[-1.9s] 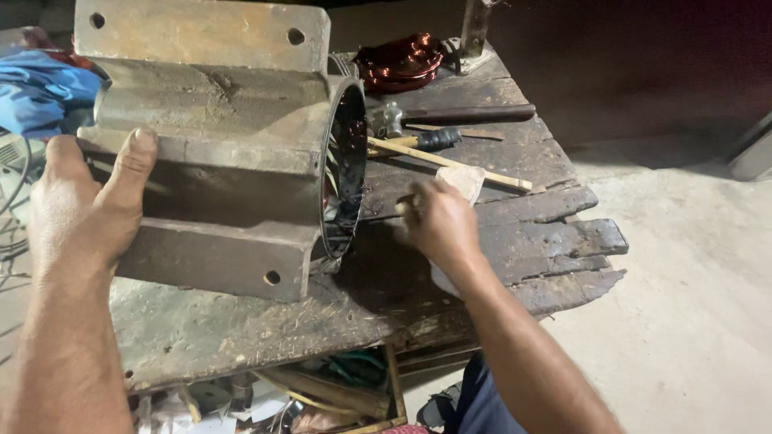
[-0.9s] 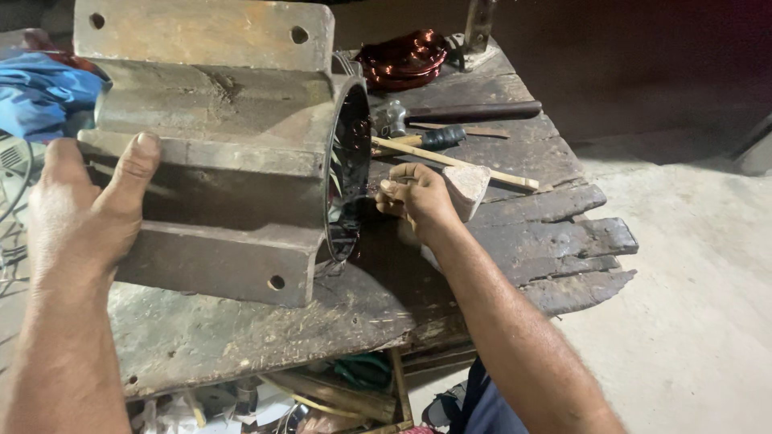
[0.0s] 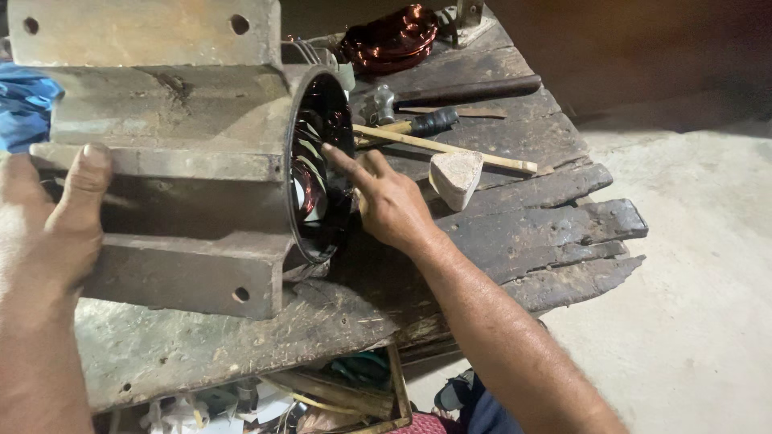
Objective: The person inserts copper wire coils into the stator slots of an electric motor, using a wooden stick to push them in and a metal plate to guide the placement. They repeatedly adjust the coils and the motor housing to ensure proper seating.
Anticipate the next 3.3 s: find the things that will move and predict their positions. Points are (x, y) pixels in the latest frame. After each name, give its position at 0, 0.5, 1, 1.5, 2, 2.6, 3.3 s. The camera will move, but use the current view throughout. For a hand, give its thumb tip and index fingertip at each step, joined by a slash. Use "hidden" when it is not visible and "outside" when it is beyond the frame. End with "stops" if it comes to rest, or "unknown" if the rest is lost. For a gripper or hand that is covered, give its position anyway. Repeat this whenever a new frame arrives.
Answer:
thin metal hand tool: (353, 193) (338, 202) (349, 202) (357, 202) (358, 202) (356, 203) (348, 208)
left hand: (105, 149)/(31, 142) (90, 164)/(85, 170) (89, 176)/(106, 190) (88, 177)/(105, 187) (84, 185)/(104, 196) (82, 186)/(101, 196) (95, 175)/(108, 178)
right hand: (366, 192)/(331, 147) (344, 199)/(334, 178) (363, 201)/(339, 150) (363, 204)/(348, 144) (366, 203)/(348, 145) (359, 205)/(347, 145) (343, 214)/(334, 179)

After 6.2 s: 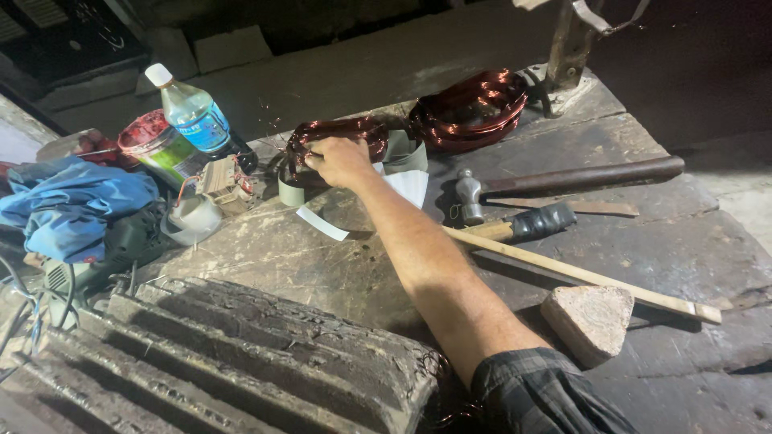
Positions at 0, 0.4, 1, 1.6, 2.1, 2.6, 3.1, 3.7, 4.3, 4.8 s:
grey finned motor housing: hidden (216, 398) (213, 401) outside stops
copper wire coil: (341, 135) (340, 134) (487, 233) outside (652, 431) outside outside outside outside outside
right hand: (308, 160)/(310, 156) (320, 114)/(321, 109) unknown

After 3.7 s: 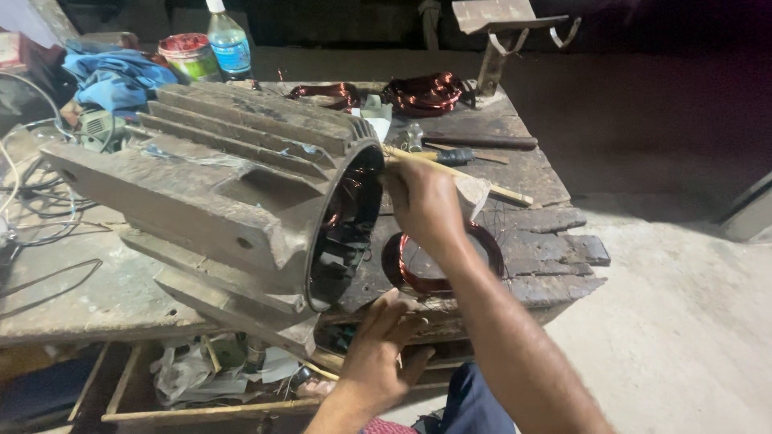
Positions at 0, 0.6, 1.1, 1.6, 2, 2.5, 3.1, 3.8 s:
copper wire coil: (442, 259) (442, 259) (456, 251) (467, 276) (478, 334) (448, 377) (437, 378) (405, 360)
left hand: (427, 354)/(421, 320) (418, 350)/(409, 321) (442, 321)/(446, 271) (455, 315)/(473, 287) (430, 331)/(434, 295) (401, 368)/(411, 335) (433, 433)/(420, 371) (414, 410)/(381, 312)
right hand: (379, 176)/(382, 170) (449, 212)/(455, 199) (476, 318)/(472, 272) (503, 295)/(501, 274) (497, 305)/(498, 276) (445, 360)/(438, 326) (438, 345)/(431, 340) (461, 357)/(430, 336)

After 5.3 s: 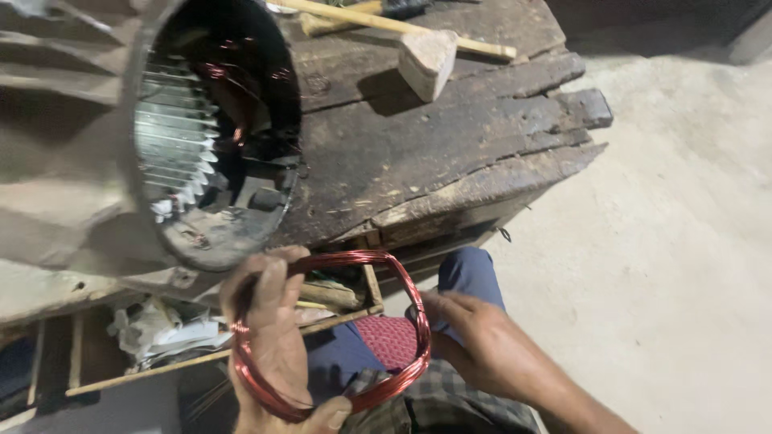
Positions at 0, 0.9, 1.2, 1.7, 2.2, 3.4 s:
copper wire coil: (332, 335) (370, 339) (353, 341) (377, 348) (366, 342) (356, 363)
left hand: (345, 397)/(278, 270) (385, 389)/(346, 271) (371, 367)/(323, 280) (396, 387)/(369, 284) (370, 386)/(338, 278) (407, 391)/(377, 327)
right hand: (435, 341)/(427, 298) (421, 411)/(404, 273) (415, 392)/(422, 276) (393, 340)/(392, 244) (395, 315)/(384, 266) (401, 392)/(407, 353)

